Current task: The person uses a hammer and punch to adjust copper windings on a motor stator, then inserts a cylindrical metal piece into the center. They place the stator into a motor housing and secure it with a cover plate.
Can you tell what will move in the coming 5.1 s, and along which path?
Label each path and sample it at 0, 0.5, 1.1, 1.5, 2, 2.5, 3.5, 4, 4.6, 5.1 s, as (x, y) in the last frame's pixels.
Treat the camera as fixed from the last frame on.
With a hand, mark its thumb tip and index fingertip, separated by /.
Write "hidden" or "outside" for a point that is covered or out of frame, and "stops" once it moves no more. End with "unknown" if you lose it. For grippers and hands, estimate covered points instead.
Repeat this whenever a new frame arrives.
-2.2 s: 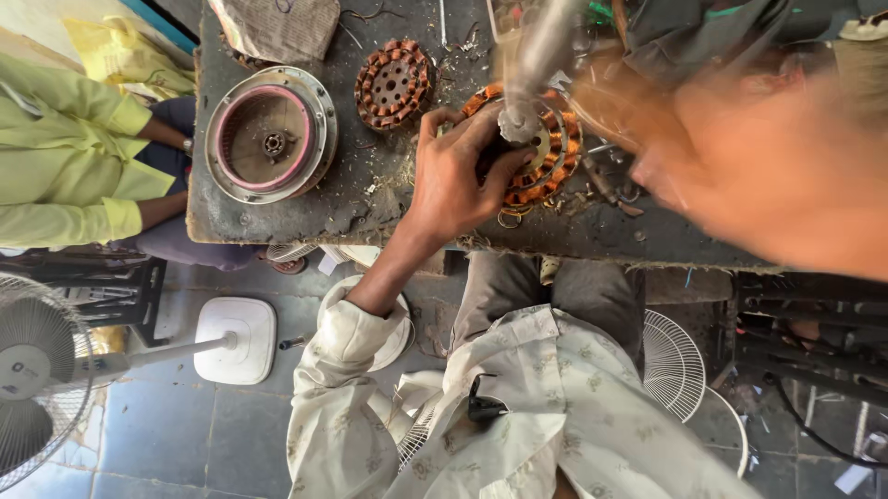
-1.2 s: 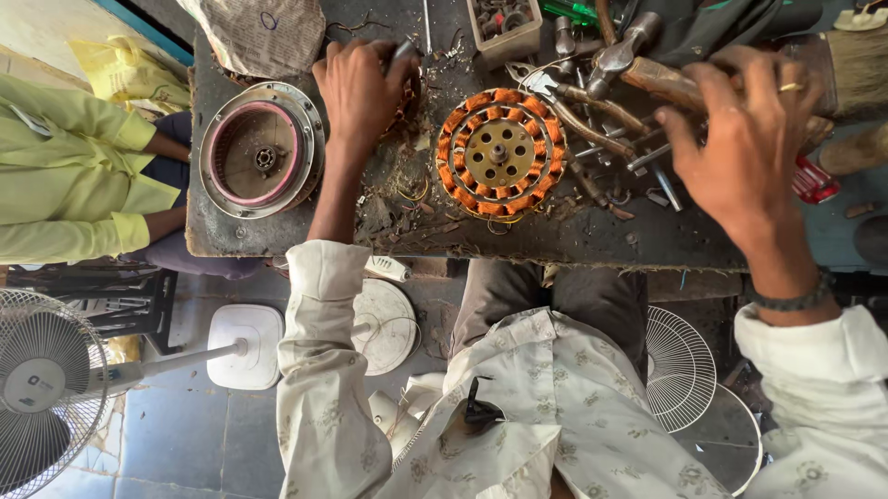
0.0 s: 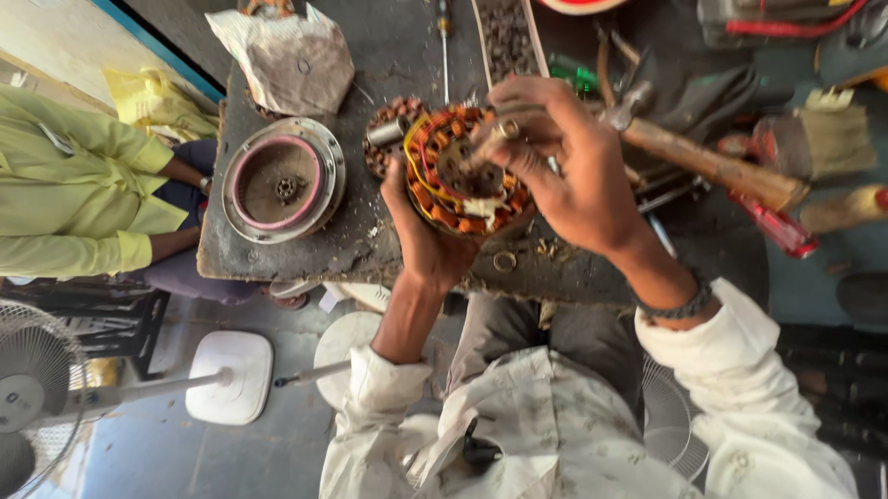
copper-wound stator with shaft and lead wires: (468, 169) (497, 195) (500, 206) (506, 194) stops
left hand: (390, 164)/(462, 136) (424, 189)/(453, 184) (448, 176)/(473, 163) (481, 180)/(497, 156) (487, 161)/(503, 153) (498, 162)/(513, 165) (497, 191)/(502, 175) (505, 197)/(508, 180) (506, 205)/(509, 187) (508, 208)/(510, 191)
right hand: (492, 145)/(505, 104) (500, 162)/(489, 136) (502, 174)/(488, 146) (534, 155)/(516, 137) (519, 161)/(511, 142) (530, 161)/(519, 145) (531, 189)/(527, 165) (534, 196)/(531, 192) (545, 205)/(547, 205) (535, 214)/(545, 195)

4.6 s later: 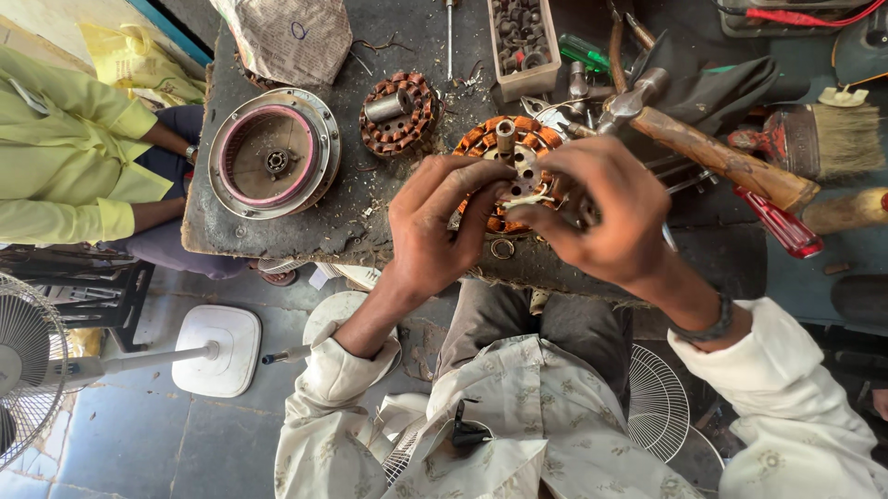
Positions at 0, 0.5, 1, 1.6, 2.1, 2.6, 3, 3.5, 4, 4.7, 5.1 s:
left hand: (501, 188)/(505, 169) (503, 192)/(505, 174) (504, 195)/(508, 177) (487, 171)/(481, 127) (511, 172)/(506, 139) (518, 221)/(510, 201) (517, 216)/(513, 198) (490, 174)/(486, 155) (484, 141)/(486, 121) (486, 141)/(490, 126) (482, 144)/(490, 132)
right hand: (543, 188)/(545, 188) (532, 198)/(542, 178) (535, 202)/(550, 182) (558, 174)/(559, 162) (603, 136)/(585, 125) (537, 226)/(541, 209) (543, 224)/(549, 215) (542, 204)/(557, 203) (535, 190)/(553, 191) (526, 185)/(535, 178) (524, 194)/(534, 172)

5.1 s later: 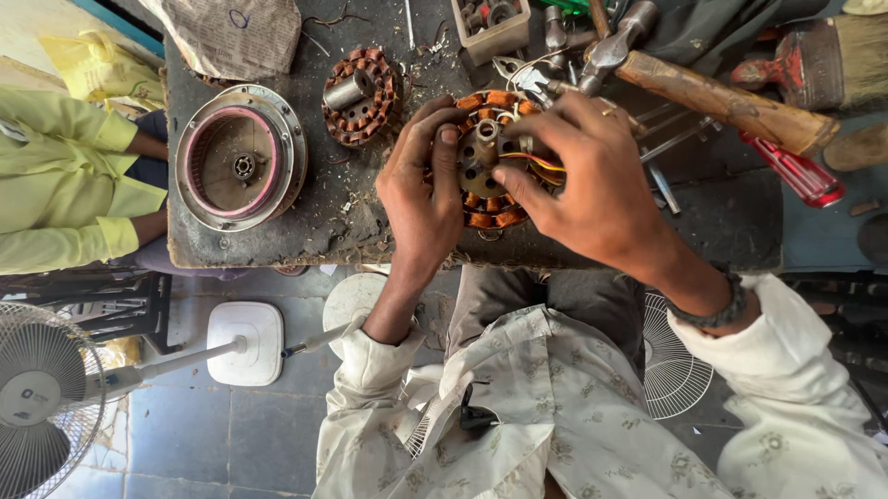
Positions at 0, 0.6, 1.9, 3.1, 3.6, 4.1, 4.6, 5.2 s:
left hand: (446, 127)/(454, 111) (449, 130)/(457, 114) (449, 137)/(455, 119) (472, 157)/(473, 116) (466, 152)/(469, 112) (486, 149)/(473, 110) (488, 141)/(473, 115) (493, 141)/(479, 106)

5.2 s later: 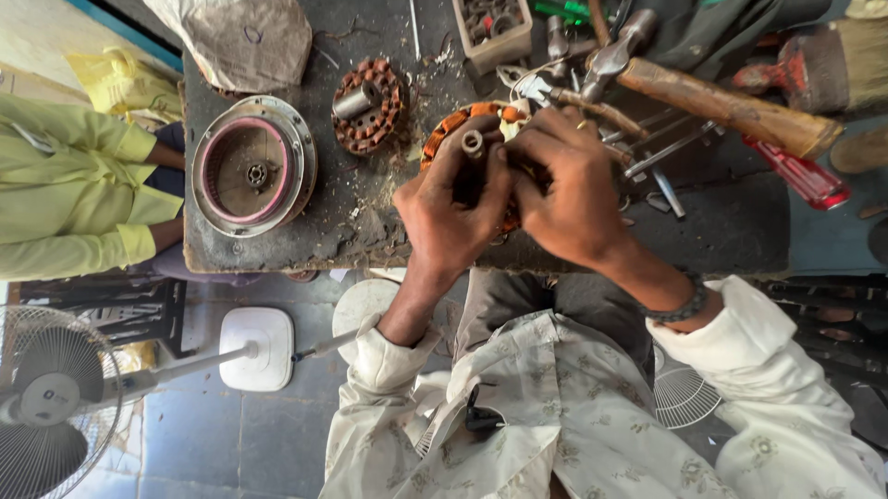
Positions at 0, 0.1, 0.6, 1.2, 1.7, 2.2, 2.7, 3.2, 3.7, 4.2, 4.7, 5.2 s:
left hand: (498, 151)/(484, 117) (495, 152)/(484, 117) (494, 155)/(485, 124) (461, 164)/(484, 117) (455, 159)/(491, 124) (460, 155)/(488, 127) (458, 154)/(484, 127) (459, 155)/(487, 130) (479, 166)/(483, 119) (463, 161)/(487, 119) (458, 154)/(486, 125) (456, 155)/(484, 130)
right hand: (509, 173)/(509, 157) (509, 178)/(508, 152) (506, 179)/(505, 154) (508, 187)/(509, 166) (523, 200)/(512, 176) (514, 189)/(519, 165) (508, 179)/(511, 160) (507, 184)/(509, 164) (508, 187)/(511, 166) (514, 195)/(518, 171) (509, 194)/(514, 160) (505, 188)/(511, 152)

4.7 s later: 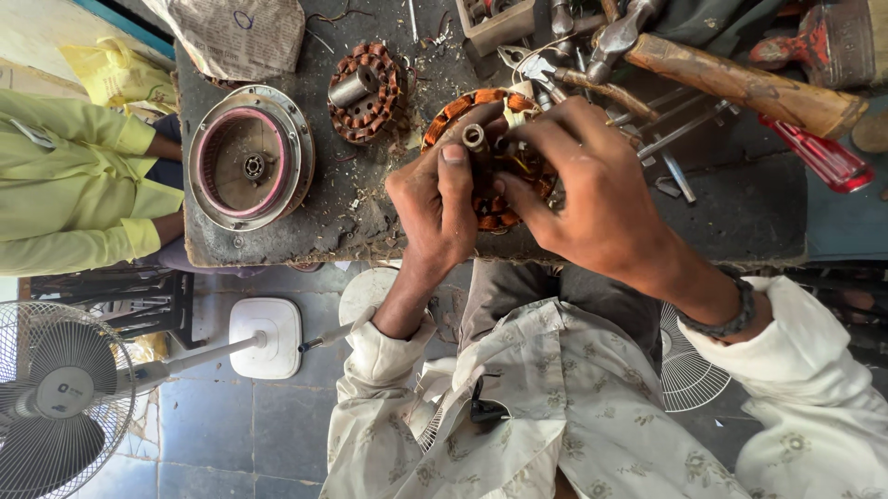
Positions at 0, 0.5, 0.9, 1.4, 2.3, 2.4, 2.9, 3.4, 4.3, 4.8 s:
copper-wound stator with shaft and lead wires: (488, 158) (487, 162) (489, 160) (481, 164) (480, 164) (475, 160) (481, 164) (480, 164) (478, 174) (564, 154)
left hand: (453, 141)/(482, 109) (451, 142)/(480, 114) (456, 141)/(482, 114) (477, 146)/(474, 109) (419, 97)/(424, 105) (409, 99)/(408, 97) (480, 142)/(479, 115) (463, 121)/(452, 115) (462, 154)/(436, 110) (561, 219)/(533, 133)
right hand: (507, 182)/(512, 146) (503, 176)/(509, 138) (512, 175)/(515, 151) (509, 179)/(510, 152) (499, 195)/(493, 151) (501, 188)/(500, 156) (512, 171)/(520, 140) (501, 174)/(496, 147) (501, 189)/(507, 111) (589, 144)/(625, 72)

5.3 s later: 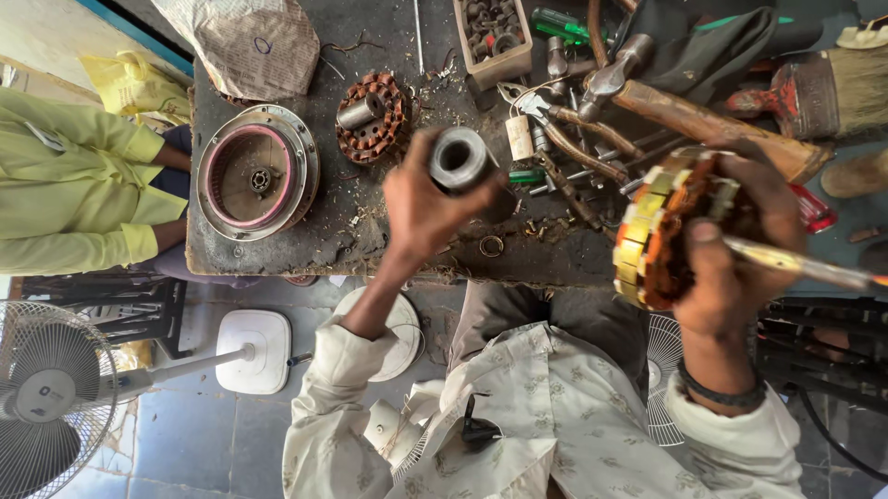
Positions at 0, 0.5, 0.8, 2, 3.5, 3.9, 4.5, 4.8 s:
copper-wound stator with shaft and lead wires: (683, 230) (703, 224) (692, 216) (664, 222) (456, 225) stops
large hollow steel cylinder: (468, 169) (438, 55) (426, 84) stops
round motor housing with pink ring: (257, 172) (257, 172) (257, 172) (191, 130) (442, 226) (439, 223) (449, 214) (442, 219)
left hand: (497, 177)/(452, 131) (467, 48)/(412, 5) (438, 92)/(373, 34) (171, 154)/(143, 132) (382, 212)/(391, 189) (396, 210)/(392, 190) (396, 224)/(398, 194) (396, 225)/(394, 196)
right hand: (700, 222)/(731, 161) (731, 220)/(763, 162) (719, 217)/(752, 159) (684, 222)/(713, 172) (433, 227)/(437, 200) (456, 272)/(437, 200) (447, 253)/(472, 206) (497, 230)/(544, 246)

